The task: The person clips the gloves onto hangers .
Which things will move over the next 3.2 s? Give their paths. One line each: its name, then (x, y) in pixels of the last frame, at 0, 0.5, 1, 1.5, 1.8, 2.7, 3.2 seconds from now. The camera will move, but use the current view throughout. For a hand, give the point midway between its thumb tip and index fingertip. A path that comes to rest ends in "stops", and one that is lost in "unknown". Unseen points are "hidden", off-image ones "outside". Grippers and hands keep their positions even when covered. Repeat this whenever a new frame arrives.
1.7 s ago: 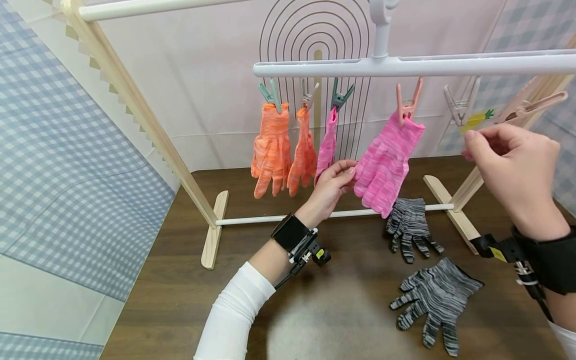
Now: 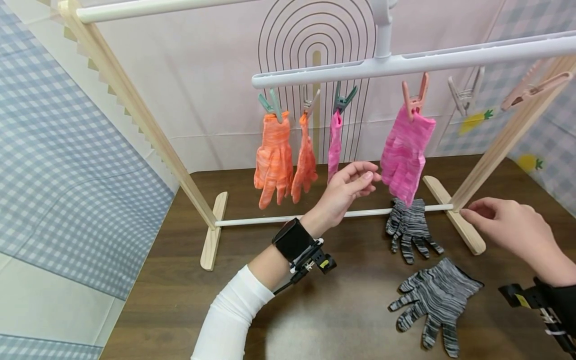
left hand: (376, 173) (388, 175) (397, 173) (412, 165) (419, 162) (439, 153) unknown
right hand: (466, 210) (462, 227) (459, 244) (457, 257) (456, 259) (454, 265) unknown

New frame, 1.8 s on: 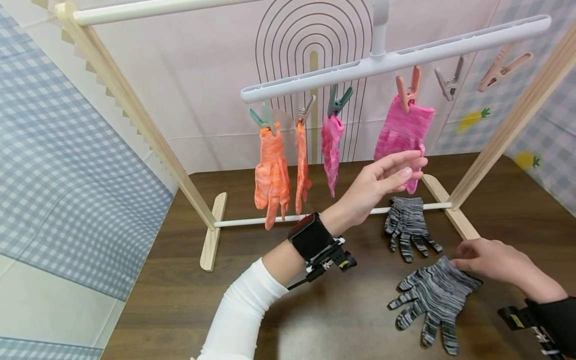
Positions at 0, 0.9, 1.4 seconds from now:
left hand: (417, 162) (436, 153) unknown

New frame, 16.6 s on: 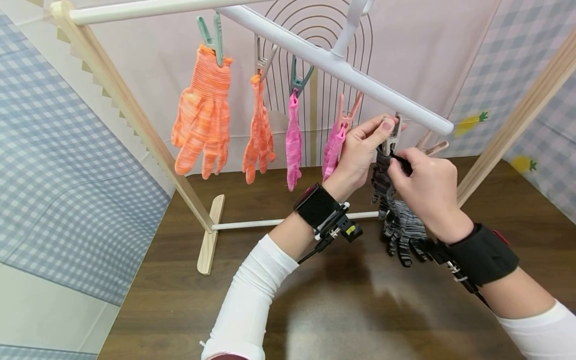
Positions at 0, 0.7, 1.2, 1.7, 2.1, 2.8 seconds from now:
grey and black striped glove: (383, 182) (379, 189) (384, 194) (374, 185) (376, 188) hidden

